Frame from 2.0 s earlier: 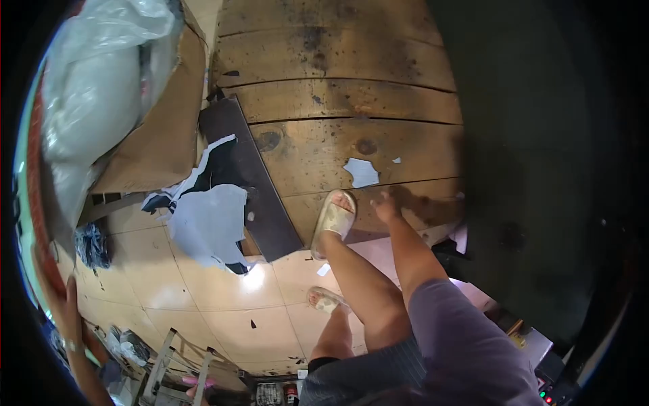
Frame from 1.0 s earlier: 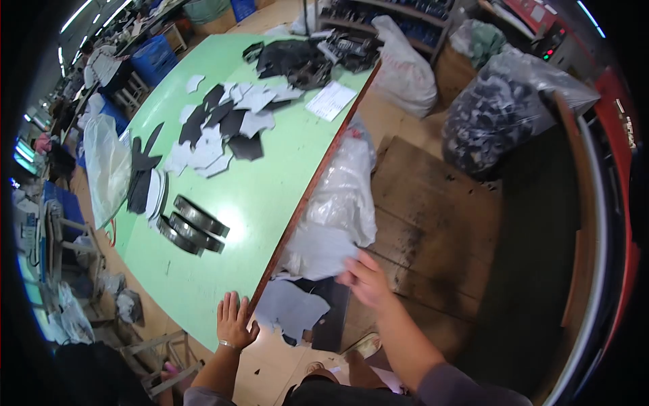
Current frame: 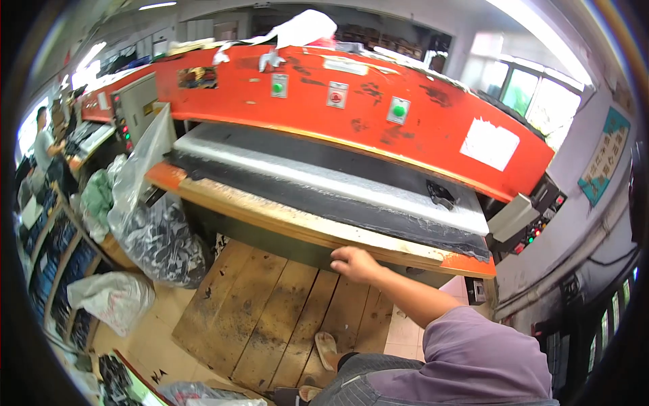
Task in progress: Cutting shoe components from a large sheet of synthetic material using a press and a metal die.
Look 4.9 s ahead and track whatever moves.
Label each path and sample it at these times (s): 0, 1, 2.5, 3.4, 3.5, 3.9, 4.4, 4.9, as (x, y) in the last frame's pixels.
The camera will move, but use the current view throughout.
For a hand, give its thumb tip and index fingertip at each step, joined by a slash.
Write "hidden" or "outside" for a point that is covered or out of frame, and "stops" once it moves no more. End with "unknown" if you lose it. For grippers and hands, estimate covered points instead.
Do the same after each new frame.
large black synthetic sheet: (330, 162) (301, 196) (311, 155) (345, 172) (342, 173) (348, 173) (352, 180) (343, 185)
metal cutting die: (440, 195) (440, 195) (440, 195) (433, 216) (429, 221) (397, 255) stops
left hand: (260, 395)/(245, 389) (282, 217)/(265, 207) (245, 136)/(249, 137) (264, 160)/(271, 161) (262, 162)/(265, 161) (261, 164)/(264, 166) (269, 183)/(270, 185) (279, 198)/(279, 200)
right hand: (332, 265)/(332, 255) (402, 215)/(404, 207) (357, 201)/(374, 206) (423, 225)/(429, 225) (421, 232)/(426, 231) (417, 225)/(421, 228) (436, 211)/(443, 215) (428, 218)/(430, 221)

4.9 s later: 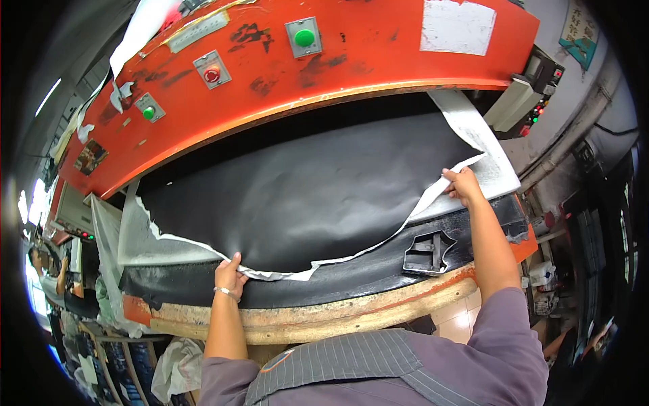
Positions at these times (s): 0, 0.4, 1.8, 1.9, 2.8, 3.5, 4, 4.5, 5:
large black synthetic sheet: (304, 193) (310, 196) (265, 196) (267, 194) (326, 177) (325, 193) (294, 221) stops
metal cutting die: (429, 253) (429, 253) (260, 293) (270, 293) (433, 206) (457, 162) stops
left hand: (238, 253)/(241, 253) (254, 254)/(258, 255) (180, 221)/(178, 229) (181, 221)/(178, 229) (245, 269)/(243, 264) (246, 273)/(222, 272) (411, 190)/(395, 159) (429, 193)/(424, 166) (429, 194)/(422, 169)
right hand: (447, 170)/(451, 172) (460, 169)/(467, 165) (266, 316)/(269, 283) (271, 319)/(297, 279) (451, 230)/(457, 219) (469, 182)/(472, 153) (478, 188)/(486, 168) (469, 177)/(474, 154) (468, 174)/(472, 152)

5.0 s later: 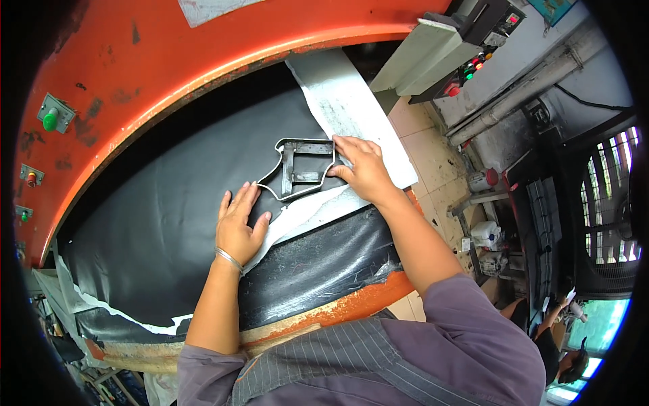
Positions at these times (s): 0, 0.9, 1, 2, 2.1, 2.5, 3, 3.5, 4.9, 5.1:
metal cutting die: (300, 168) (288, 162) (290, 161) (290, 161) (290, 161) (290, 161) (290, 161) (290, 161) (413, 288) (439, 206)
white-backed cut shoe piece: hidden hidden hidden hidden hidden hidden hidden hidden (359, 284) (414, 360)
left hand: (266, 216)/(254, 185) (253, 224)/(239, 192) (246, 232)/(232, 201) unknown

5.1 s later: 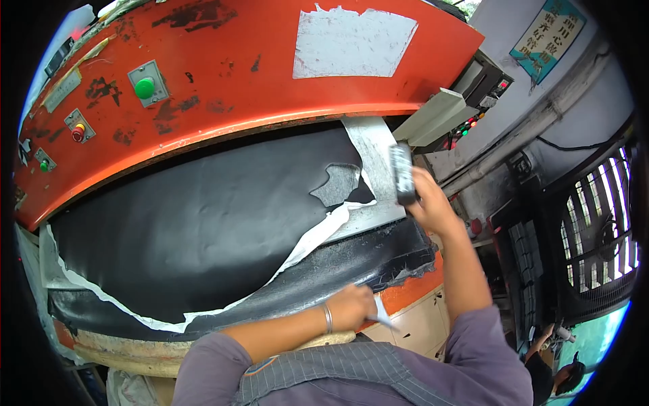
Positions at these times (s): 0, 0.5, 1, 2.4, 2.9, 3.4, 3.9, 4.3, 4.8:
metal cutting die: (403, 174) (305, 163) (306, 165) hidden hidden hidden hidden hidden hidden
white-backed cut shoe piece: (383, 313) (375, 324) (375, 324) (375, 324) (375, 324) (375, 324) (375, 324) (375, 315) (414, 326)
left hand: (358, 318)/(369, 313) (286, 195)/(266, 166) (276, 188)/(268, 172) (49, 212)/(37, 218) (111, 254)/(114, 246) (278, 304)/(301, 257) (238, 244)/(223, 201) (275, 251)/(270, 223) (276, 295)/(267, 267)
right hand: (400, 201)/(400, 183) (327, 170)/(314, 149) (327, 170)/(325, 153) (176, 169)/(190, 134) (258, 158)/(272, 146) (414, 326)/(412, 328) (323, 326)/(325, 326) (325, 311)/(332, 311) (362, 338)/(368, 336)

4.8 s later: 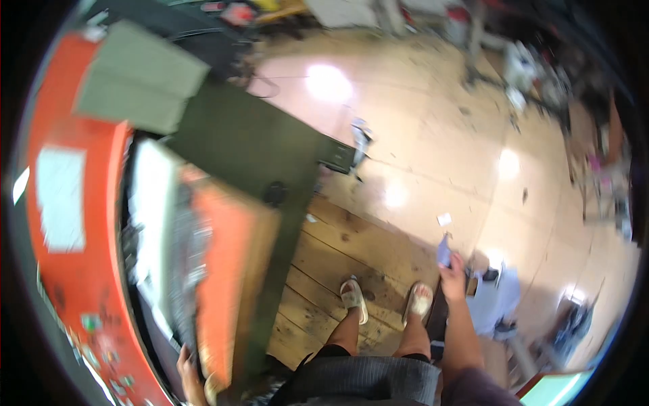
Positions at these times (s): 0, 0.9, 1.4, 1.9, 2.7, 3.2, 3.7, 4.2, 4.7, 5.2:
metal cutting die: hidden (119, 286) (114, 327) (119, 373) (146, 374) (124, 316) (124, 306) (129, 294) (139, 292) (127, 295)
white-backed cut shoe piece: (444, 252) (210, 385) (200, 363) stops
left hand: (220, 344)/(203, 325) (210, 376)/(223, 377) (148, 326)/(160, 309) (146, 370)/(152, 335) (188, 364)/(202, 369) (173, 339)/(162, 330) (181, 320)/(164, 310) (184, 331)/(168, 320) (175, 332)/(169, 326) (183, 327)/(166, 316)
right hand: (439, 267)/(448, 255) (163, 286)/(156, 271) (152, 336)/(144, 337) (189, 394)/(173, 349) (206, 387)/(183, 356) (166, 292)/(152, 285) (169, 288)/(153, 263) (164, 297)/(152, 273) (159, 296)/(153, 276) (166, 295)/(153, 272)

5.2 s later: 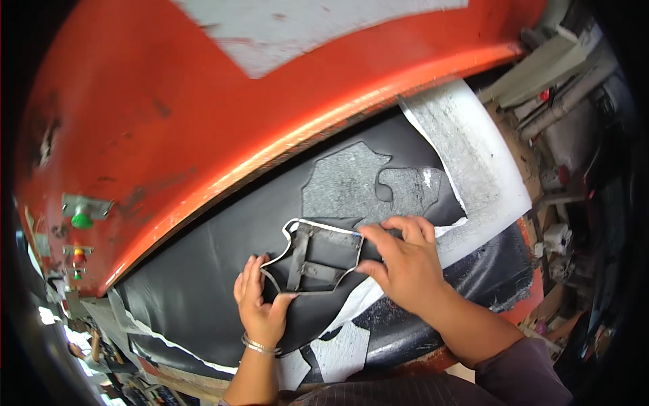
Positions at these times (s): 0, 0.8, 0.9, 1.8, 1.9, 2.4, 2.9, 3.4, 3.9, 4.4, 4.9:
metal cutting die: (312, 258) hidden hidden (269, 336) (269, 336) (342, 380) outside (275, 337) (285, 317) (281, 317) (277, 321)
white-backed cut shoe piece: hidden hidden hidden hidden hidden hidden (351, 395) (336, 389) stops
left hand: (298, 293)/(259, 259) (98, 306)/(96, 313) (93, 314)/(87, 326) (282, 387)/(278, 382) (288, 400)/(284, 394) (318, 337)/(324, 308) (369, 396)/(359, 381) (293, 365)/(251, 333) (280, 310)/(258, 290) (270, 304)/(259, 293) (263, 298)/(253, 285)
right hand: (361, 270)/(365, 231) (136, 330)/(118, 291) (102, 325)/(86, 300) (328, 387)/(321, 371) (315, 390)/(326, 363) (345, 346)/(369, 289) (378, 405)/(381, 395) (331, 286)/(314, 295) (342, 260)/(342, 226) (338, 254)/(339, 227) (352, 267)/(348, 238)

